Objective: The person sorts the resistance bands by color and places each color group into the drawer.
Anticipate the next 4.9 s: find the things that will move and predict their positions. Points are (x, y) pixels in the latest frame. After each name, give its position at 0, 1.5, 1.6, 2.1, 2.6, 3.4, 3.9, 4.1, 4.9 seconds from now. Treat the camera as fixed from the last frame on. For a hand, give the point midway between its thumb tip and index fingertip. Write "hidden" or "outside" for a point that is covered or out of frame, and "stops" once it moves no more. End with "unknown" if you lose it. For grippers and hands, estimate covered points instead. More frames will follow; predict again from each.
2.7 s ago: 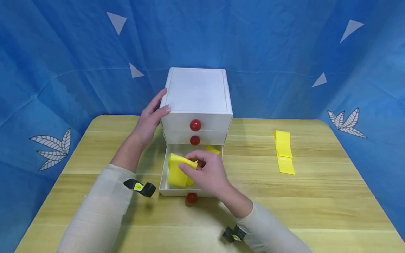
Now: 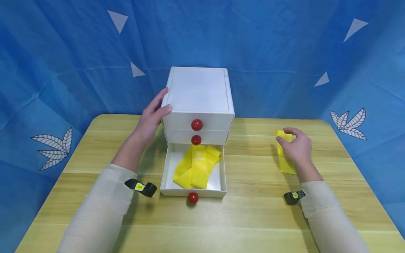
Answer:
yellow resistance band: (285, 151) (286, 152) (286, 152) (287, 150) (279, 141) (244, 132) (212, 146) (196, 161) (198, 171)
right hand: (281, 132) (291, 136) (291, 135) (294, 134) (291, 129) (258, 123) (223, 137) (206, 147) (210, 156)

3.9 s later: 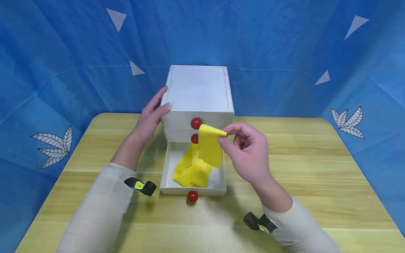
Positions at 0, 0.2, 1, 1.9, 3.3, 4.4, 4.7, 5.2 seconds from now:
yellow resistance band: (211, 145) (195, 161) (197, 170) stops
white drawer with red knob: (194, 173) (194, 173) (194, 173) (194, 173) (193, 173) (194, 163) (194, 160) (196, 154)
right hand: (222, 135) (205, 146) (209, 155) (225, 174) (193, 199) (194, 182) (194, 175) (196, 163)

